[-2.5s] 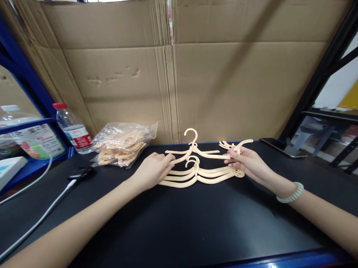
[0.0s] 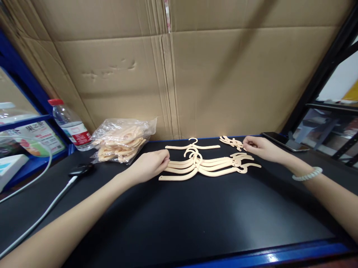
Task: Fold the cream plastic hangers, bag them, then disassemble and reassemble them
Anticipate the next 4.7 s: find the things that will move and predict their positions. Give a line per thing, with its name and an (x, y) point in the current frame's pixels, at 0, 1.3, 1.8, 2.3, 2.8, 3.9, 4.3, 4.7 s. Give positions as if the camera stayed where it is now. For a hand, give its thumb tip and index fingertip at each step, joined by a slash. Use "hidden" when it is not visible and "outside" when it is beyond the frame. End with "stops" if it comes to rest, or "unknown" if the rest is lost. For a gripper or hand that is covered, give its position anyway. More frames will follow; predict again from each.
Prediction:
cream plastic hanger: (193, 146) (188, 146) (189, 145) (190, 137) (197, 144) (198, 150) stops
cream plastic hanger end piece: hidden hidden (243, 146) (248, 128) (244, 137) (237, 147) (238, 147) (238, 144)
left hand: (168, 160)/(164, 165) (168, 152)/(170, 151) (166, 150)/(167, 151) (166, 149)/(162, 152) (171, 161)/(163, 165) stops
right hand: (240, 146)/(247, 150) (246, 142)/(245, 144) (243, 148)/(247, 150) (252, 135)/(255, 136) (233, 146)/(233, 148) (234, 153)/(237, 153) (235, 150)/(239, 153) (232, 150)/(238, 155)

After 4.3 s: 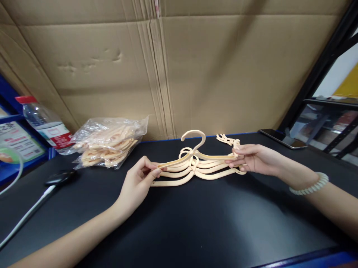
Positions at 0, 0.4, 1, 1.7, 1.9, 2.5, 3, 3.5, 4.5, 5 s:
cream plastic hanger: (194, 153) (194, 153) (190, 146) (194, 161) (197, 174) (195, 168) (193, 168) (196, 160) stops
cream plastic hanger: (193, 160) (193, 160) (193, 160) (193, 160) (193, 160) (193, 160) (190, 156) (193, 148) stops
cream plastic hanger: (194, 173) (194, 173) (194, 173) (194, 173) (194, 172) (194, 168) (193, 165) (196, 157) stops
cream plastic hanger end piece: (237, 147) (237, 144) (240, 138) (250, 148) (249, 166) (242, 164) (249, 166) (249, 158) stops
left hand: (162, 168)/(153, 173) (162, 169)/(153, 174) (162, 169)/(155, 173) (167, 177)/(165, 179) (168, 186)/(165, 188) (165, 179)/(163, 184) (176, 191)/(177, 168) (168, 177)/(176, 163) (161, 175)/(160, 180) (165, 180)/(165, 184)
right hand: (233, 151)/(238, 154) (230, 152)/(237, 156) (229, 151)/(237, 153) (248, 144)/(245, 145) (250, 164)/(248, 164) (242, 162)/(244, 164) (212, 182)/(205, 160) (214, 168)/(206, 152) (221, 159)/(225, 165) (223, 167)/(222, 171)

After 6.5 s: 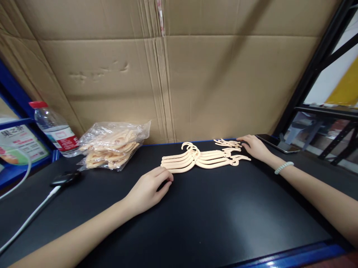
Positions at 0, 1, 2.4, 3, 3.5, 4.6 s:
cream plastic hanger: (195, 162) (195, 162) (207, 158) (213, 155) (212, 159) (205, 161)
cream plastic hanger end piece: (239, 159) (239, 159) hidden hidden hidden (254, 173)
cream plastic hanger end piece: hidden (218, 139) (146, 164) (153, 162) (154, 163) (140, 169)
left hand: (168, 182)/(172, 185) (182, 185)/(183, 178) (165, 171)/(162, 174) (166, 171)/(166, 171) (167, 173)/(163, 175) (164, 174)/(154, 177)
right hand: (241, 144)/(235, 141) (229, 141)/(230, 139) (217, 162)/(214, 162) (218, 161)/(215, 161) (219, 163)/(214, 162) (217, 170)/(211, 167)

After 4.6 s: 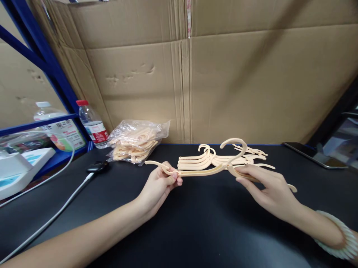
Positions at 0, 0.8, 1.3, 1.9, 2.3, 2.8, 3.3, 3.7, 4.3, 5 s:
cream plastic hanger: (228, 166) (217, 173) (215, 176) (216, 175) (212, 170) (206, 168) (212, 166) (210, 177) stops
cream plastic hanger end piece: (290, 187) (282, 180) (282, 181) (280, 181) (280, 179) (267, 171) (292, 183) (276, 181) stops
cream plastic hanger end piece: (161, 166) (160, 178) (161, 181) (161, 182) (158, 178) (155, 170) (161, 170) (160, 175) stops
cream plastic hanger end piece: hidden hidden hidden hidden hidden hidden hidden hidden (263, 150) (266, 141)
left hand: (184, 174)/(174, 175) (202, 223)/(211, 192) (203, 222)/(209, 190) (202, 220)/(207, 188) (200, 210)/(202, 181) (194, 189)/(194, 174) (191, 190)/(196, 177) (193, 193)/(200, 180) (197, 207)/(207, 193) (198, 210)/(208, 196)
right hand: (240, 177)/(234, 173) (232, 181)/(230, 184) (229, 184)/(220, 167) (221, 182)/(216, 161) (222, 177)/(217, 163) (226, 174)/(223, 177) (232, 170)/(227, 169) (272, 147)/(264, 148) (270, 152)/(265, 153) (276, 138)/(275, 142)

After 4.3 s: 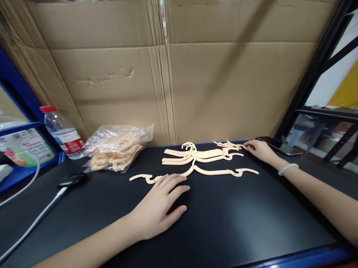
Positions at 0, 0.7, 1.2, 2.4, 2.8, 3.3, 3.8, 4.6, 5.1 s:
cream plastic hanger: (194, 158) (194, 158) (194, 158) (201, 140) (208, 147) (212, 152) (210, 156) (198, 152) (200, 149)
cream plastic hanger end piece: (241, 146) (242, 137) (181, 181) (159, 170) (145, 159) (149, 159) (152, 162) (137, 168) (145, 174)
left hand: (183, 206)/(192, 191) (184, 209)/(193, 194) (194, 193)/(193, 183) (181, 181)/(177, 184) (163, 166)/(159, 170) (163, 167)/(160, 170) (163, 175)/(159, 176) (158, 175)/(150, 174) (190, 230)/(208, 226)
right hand: (246, 147)/(243, 149) (249, 135)/(249, 138) (198, 186)/(201, 185) (220, 148)/(218, 145) (223, 154)/(220, 153) (224, 156)/(221, 156) (224, 157)/(220, 156) (222, 165)/(212, 160) (223, 162)/(217, 163)

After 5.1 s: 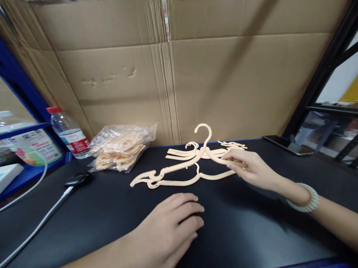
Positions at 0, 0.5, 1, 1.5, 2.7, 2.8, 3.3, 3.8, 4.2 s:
cream plastic hanger: (199, 175) (199, 175) (199, 176) (205, 174) stops
cream plastic hanger: (204, 149) (200, 174) (198, 171) (204, 170) stops
cream plastic hanger end piece: (148, 175) (147, 182) (147, 178) (154, 173) (152, 169) (152, 170) (157, 171) stops
left hand: (195, 234)/(214, 230) (192, 233)/(205, 219) (193, 229)/(200, 206) (180, 199)/(188, 184) (173, 182)/(175, 177) (173, 182)/(175, 177) (180, 193)/(190, 183) (186, 210)/(201, 211) (185, 210)/(200, 211)
right hand: (228, 162)/(223, 163) (226, 183)/(226, 187) (222, 178)/(218, 177) (228, 174)/(225, 175) (250, 173)/(241, 163) (250, 171)/(242, 163) (244, 163)/(239, 158) (246, 145)/(242, 146) (245, 147)/(237, 143)

